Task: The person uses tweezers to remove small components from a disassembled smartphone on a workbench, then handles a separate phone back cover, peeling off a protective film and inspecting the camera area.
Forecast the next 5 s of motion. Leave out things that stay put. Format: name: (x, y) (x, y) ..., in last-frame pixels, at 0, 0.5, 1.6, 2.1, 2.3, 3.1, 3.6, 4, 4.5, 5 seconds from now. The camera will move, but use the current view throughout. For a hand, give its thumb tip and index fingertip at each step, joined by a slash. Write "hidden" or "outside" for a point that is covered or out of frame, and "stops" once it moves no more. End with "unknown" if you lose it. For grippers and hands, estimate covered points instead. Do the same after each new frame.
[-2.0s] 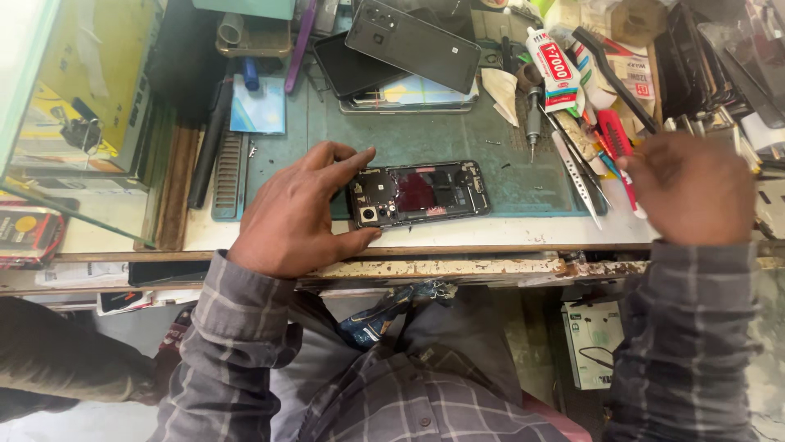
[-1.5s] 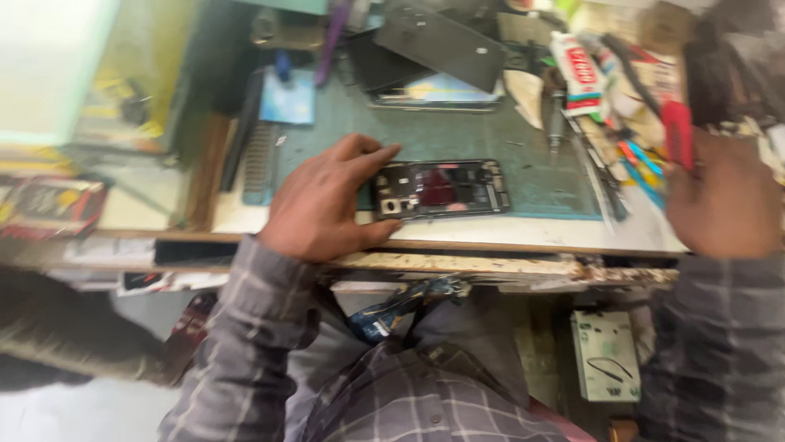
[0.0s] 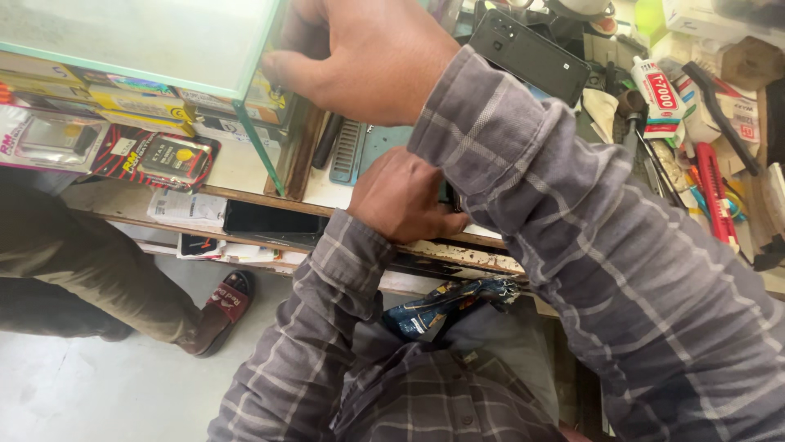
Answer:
opened black smartphone: (451, 196) (450, 192) (503, 188) stops
tiny metal phone component: hidden hidden (541, 204) (532, 211) (533, 209) (508, 222) (505, 220) stops
left hand: (464, 219)/(447, 184) (465, 218)/(459, 167) (461, 220)/(470, 145) (464, 219)/(471, 145) (464, 218)/(471, 145) (468, 220)/(472, 148) (469, 221)/(473, 149) (469, 220)/(473, 150) (469, 222)/(473, 150) (483, 226)/(476, 152)
right hand: (273, 64)/(298, 48) (271, 69)/(289, 45) (557, 213)/(551, 203) (547, 220)/(542, 211) (545, 221)/(539, 203) (518, 229)/(521, 221) stops

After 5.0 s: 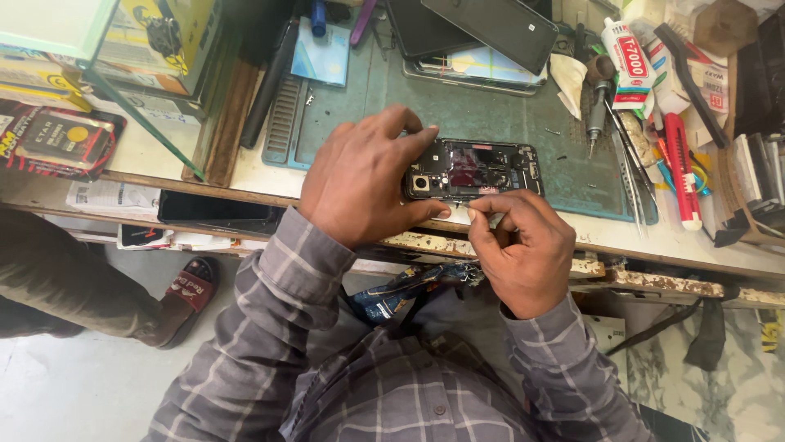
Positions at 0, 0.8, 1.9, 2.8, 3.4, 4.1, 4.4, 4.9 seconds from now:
tiny metal phone component: (464, 205) (467, 208) hidden (506, 259) (516, 275) (516, 278) (518, 278) (506, 248)
left hand: (443, 213)/(433, 130) (457, 218)/(461, 197) (446, 224)/(438, 217) (489, 259)/(491, 250) (497, 273)/(506, 259) (506, 290)/(506, 266) (506, 288)/(507, 270) (499, 256)/(497, 242)
right hand: (475, 214)/(481, 205) (474, 214)/(483, 206) (495, 218)/(504, 213) (524, 270)/(517, 255) (527, 279)/(526, 265) (525, 285)/(532, 273) (534, 282)/(538, 269) (612, 178)/(609, 165)

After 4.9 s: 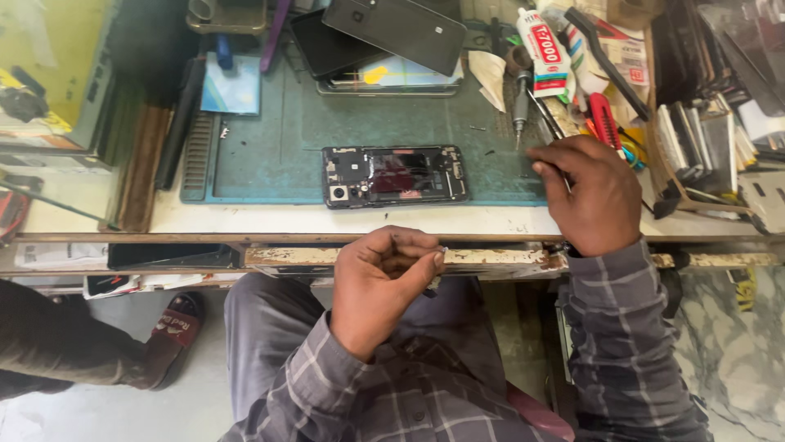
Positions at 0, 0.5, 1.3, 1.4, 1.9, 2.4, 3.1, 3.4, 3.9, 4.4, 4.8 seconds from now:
tiny metal phone component: (442, 250) (444, 250) (443, 254) (443, 255) (442, 255) (458, 279) (467, 291) (474, 294) (485, 293) (478, 294) (475, 304)
left hand: (436, 260)/(433, 245) (435, 260)/(434, 244) (435, 262)/(434, 244) (436, 262)/(433, 244) (435, 263)/(440, 248) (443, 282)/(452, 274) (455, 297)/(461, 284) (465, 299)/(470, 284) (468, 301)/(479, 283) (468, 298)/(471, 294) (466, 304)/(464, 302)
right hand: (538, 164)/(532, 151) (525, 185)/(527, 181) (527, 190)/(530, 182) (524, 189)/(526, 183) (526, 210)/(532, 201) (473, 285)/(480, 278) (499, 292)/(498, 286) (497, 295)/(497, 288) (495, 292)/(503, 285) (489, 298)/(491, 295) (488, 311)/(485, 304)

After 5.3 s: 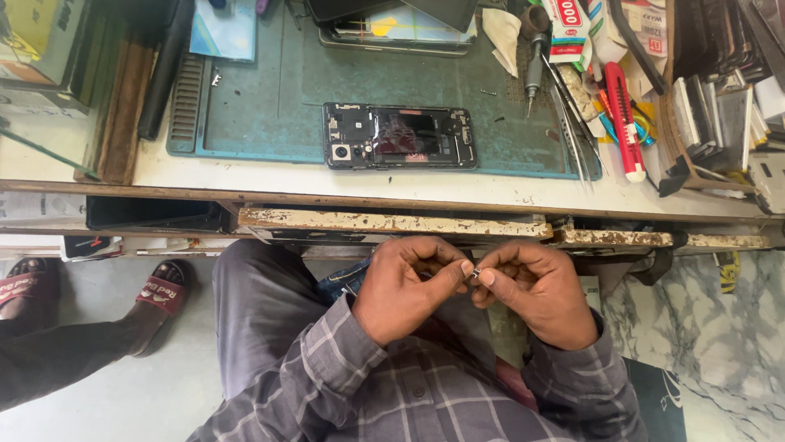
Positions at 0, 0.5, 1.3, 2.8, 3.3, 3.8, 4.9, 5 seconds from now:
tiny metal phone component: (475, 273) (476, 269) (470, 262) hidden hidden hidden (423, 253) (420, 253)
left hand: (466, 266)/(470, 269) (466, 263)/(468, 268) (457, 256)/(459, 264) outside unknown
right hand: (488, 275)/(481, 272) (490, 271)/(486, 271) (483, 273)/(480, 267) (528, 78)/(533, 81) (548, 143)/(558, 148) (493, 233)/(502, 224) (429, 264)/(434, 253) (423, 261)/(429, 253)

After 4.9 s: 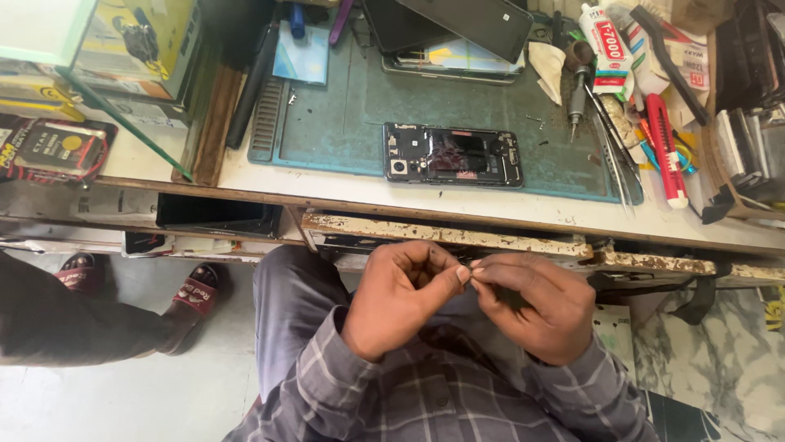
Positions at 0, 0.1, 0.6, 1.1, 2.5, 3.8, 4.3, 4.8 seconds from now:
tiny metal phone component: (470, 269) (466, 269) (458, 263) (456, 263) (433, 188) (436, 183) (440, 186) hidden
left hand: (463, 272)/(461, 278) (458, 270)/(458, 276) (449, 264)/(453, 264) (448, 262)/(452, 269) (422, 191)/(396, 97) (424, 187)/(407, 103) (428, 188)/(403, 101) (435, 184)/(403, 103)
right hand: (475, 280)/(482, 269) (470, 276)/(478, 268) (463, 266)/(473, 256) (459, 269)/(469, 259) (437, 195)/(448, 188) (445, 187)/(456, 178) (452, 188)/(463, 179) (468, 192)/(477, 185)

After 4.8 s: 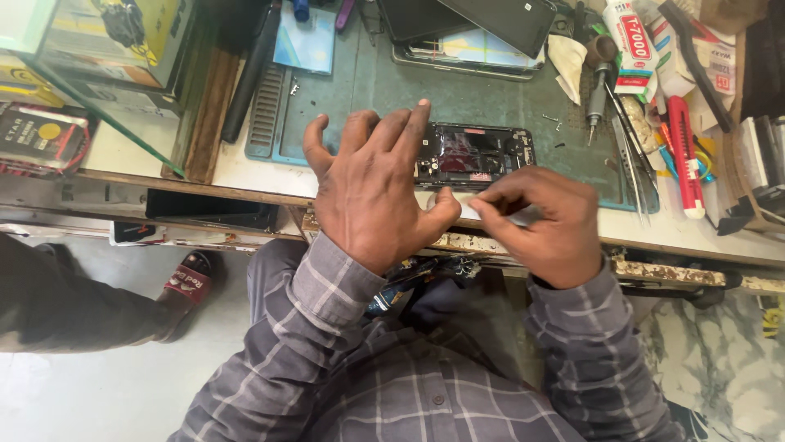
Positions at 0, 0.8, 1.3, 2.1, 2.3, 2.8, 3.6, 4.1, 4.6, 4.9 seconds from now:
opened black smartphone: (466, 156) (467, 155) (463, 161) (544, 34) (540, 37) (542, 35) (462, 151) (475, 149) (479, 143) (479, 142)
left hand: (446, 190)/(417, 101) (448, 193)/(418, 93) (445, 201)/(409, 71) (532, 52)/(473, 57) (533, 52)/(474, 57) (543, 49)/(484, 49) (431, 187)/(429, 52) (438, 189)/(436, 52) (446, 188)/(441, 51) (449, 187)/(441, 52)
right hand: (480, 199)/(491, 192) (472, 197)/(480, 98) (481, 205)/(480, 89) (571, 28)/(534, 18) (569, 29)/(532, 14) (565, 29)/(533, 9) (469, 196)/(483, 102) (568, 147)/(574, 123) (586, 141)/(587, 134) (580, 146)/(581, 136)

